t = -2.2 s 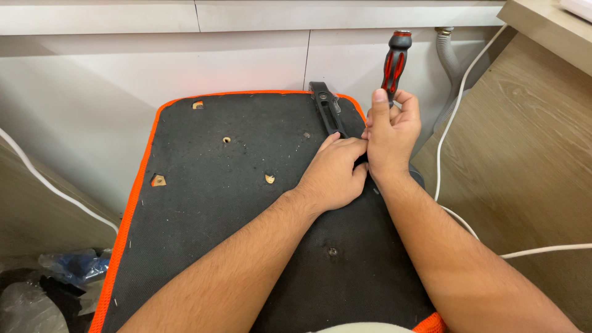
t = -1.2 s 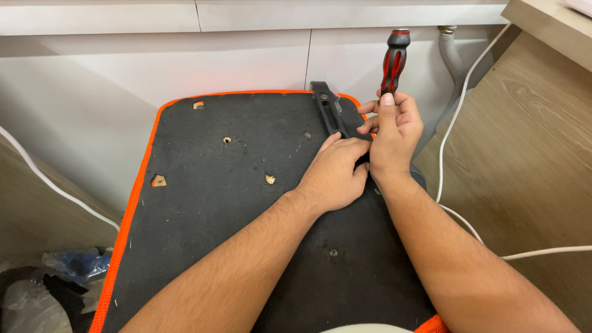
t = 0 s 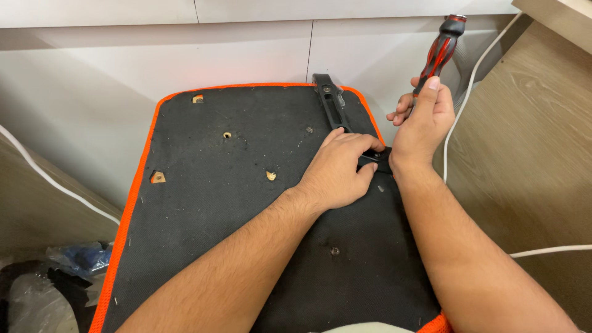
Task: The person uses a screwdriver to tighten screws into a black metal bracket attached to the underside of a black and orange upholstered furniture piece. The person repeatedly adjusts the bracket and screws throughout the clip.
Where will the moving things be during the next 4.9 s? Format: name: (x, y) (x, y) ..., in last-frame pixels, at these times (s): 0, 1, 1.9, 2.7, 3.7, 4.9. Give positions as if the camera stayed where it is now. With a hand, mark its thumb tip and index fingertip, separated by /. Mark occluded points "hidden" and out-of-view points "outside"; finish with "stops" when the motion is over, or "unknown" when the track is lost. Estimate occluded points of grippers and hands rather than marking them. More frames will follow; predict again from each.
black armrest bracket: (371, 159) (383, 158) (357, 142) (383, 159) (380, 156) (377, 153)
left hand: (373, 166)/(379, 150) (381, 151)/(373, 140) (375, 163)/(372, 160) (381, 154)/(373, 147) (380, 154)/(370, 152) (371, 144)/(372, 144)
right hand: (438, 78)/(412, 85) (433, 80)/(408, 90) (425, 81)/(403, 91) (426, 82)/(405, 91) (437, 85)/(418, 89) (435, 79)/(411, 82)

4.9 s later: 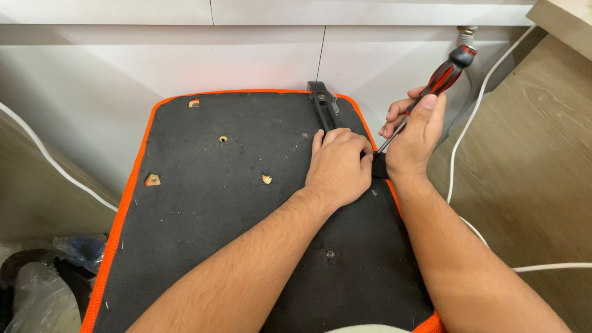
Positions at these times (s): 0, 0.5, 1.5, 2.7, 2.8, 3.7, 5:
red and black screwdriver: (426, 95) (423, 95) (402, 91) (399, 98) (399, 99) (402, 100) (389, 101)
right hand: (434, 96)/(410, 96) (418, 93)/(409, 95) (402, 84)/(381, 103) (447, 41)/(407, 58) (451, 43)/(405, 58) (432, 47)/(419, 57) (418, 39)/(399, 50)

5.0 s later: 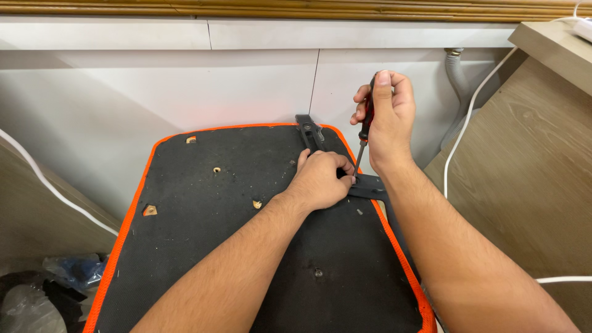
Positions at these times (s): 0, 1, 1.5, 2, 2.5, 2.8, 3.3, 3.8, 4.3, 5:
red and black screwdriver: (366, 126) (379, 126) (403, 140) (407, 137) (390, 130) (395, 128) stops
left hand: (350, 181)/(350, 181) (348, 178)/(352, 179) (347, 177)/(350, 178) (352, 176)/(351, 176) (350, 176)/(350, 174) (348, 176)/(346, 176) (352, 177)/(347, 176) (361, 191)/(350, 178) (362, 201)/(353, 170) (362, 199)/(351, 172)
right hand: (387, 72)/(373, 81) (409, 79)/(393, 85) (449, 107)/(429, 113) (459, 105)/(442, 106) (424, 88)/(412, 89) (433, 86)/(421, 87) (425, 83)/(413, 88) (424, 86)/(406, 88) (423, 87)/(403, 92) (422, 86)/(401, 91)

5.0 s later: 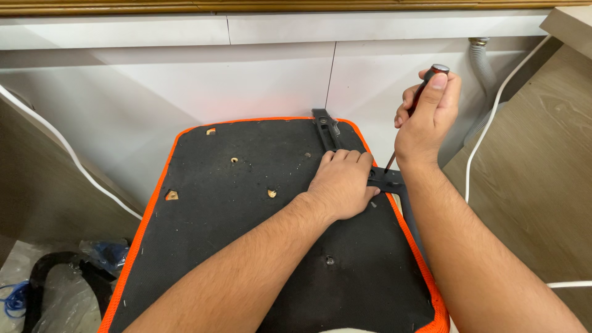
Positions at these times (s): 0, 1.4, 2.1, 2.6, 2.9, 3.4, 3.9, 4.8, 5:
red and black screwdriver: (411, 116) (415, 121) (406, 120) (418, 116) (405, 90) (378, 153) (370, 155) stops
right hand: (443, 74)/(421, 80) (468, 67)/(438, 80) (426, 67)/(426, 73) (452, 61)/(449, 70) (379, 103)/(387, 103) (368, 172)/(368, 171) (371, 170)/(375, 169) (369, 171)/(382, 170) (372, 170)/(385, 171)

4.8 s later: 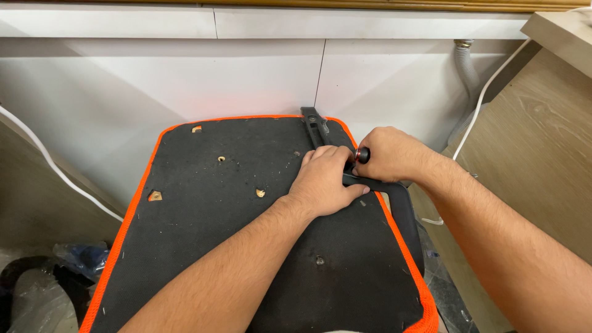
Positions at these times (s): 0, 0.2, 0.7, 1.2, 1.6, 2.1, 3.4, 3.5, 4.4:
red and black screwdriver: (364, 156) (363, 156) (374, 118) (397, 118) (388, 120) (381, 118) (377, 120) (375, 118) (384, 121)
left hand: (366, 192)/(350, 161) (368, 192)/(352, 160) (368, 191)/(355, 170) (366, 190)/(355, 171) (367, 191)/(358, 163) (367, 189)/(357, 162) (360, 182)/(356, 161) (357, 180)/(356, 163) (359, 182)/(358, 170)
right hand: (360, 172)/(372, 171) (363, 171)/(376, 172) (357, 134)/(359, 128) (424, 53)/(400, 79) (419, 57)/(394, 83) (402, 56)/(381, 79) (411, 63)/(389, 81) (413, 62)/(385, 81) (420, 64)/(394, 83)

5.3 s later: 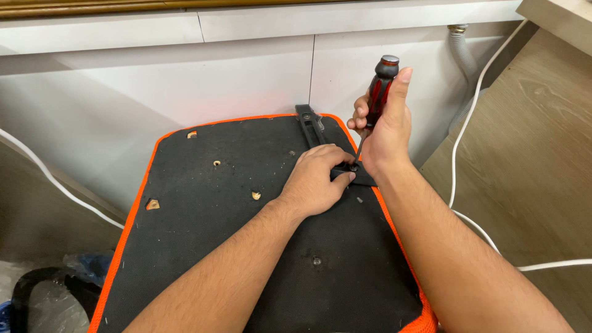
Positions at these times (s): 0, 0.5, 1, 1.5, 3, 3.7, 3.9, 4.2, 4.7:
red and black screwdriver: (373, 113) (369, 114) (359, 118) (365, 116) (361, 107) (375, 97) (373, 101) (385, 102) (388, 108)
black armrest bracket: (361, 176) (351, 176) (340, 166) (346, 175) (358, 174) stops
right hand: (417, 73)/(372, 103) (407, 89)/(363, 106) (381, 96)/(356, 113) (386, 94)/(360, 111) (373, 103)/(352, 114) (388, 93)/(363, 96) (374, 99)/(370, 95) (381, 105)/(376, 100) (380, 112)/(383, 110)

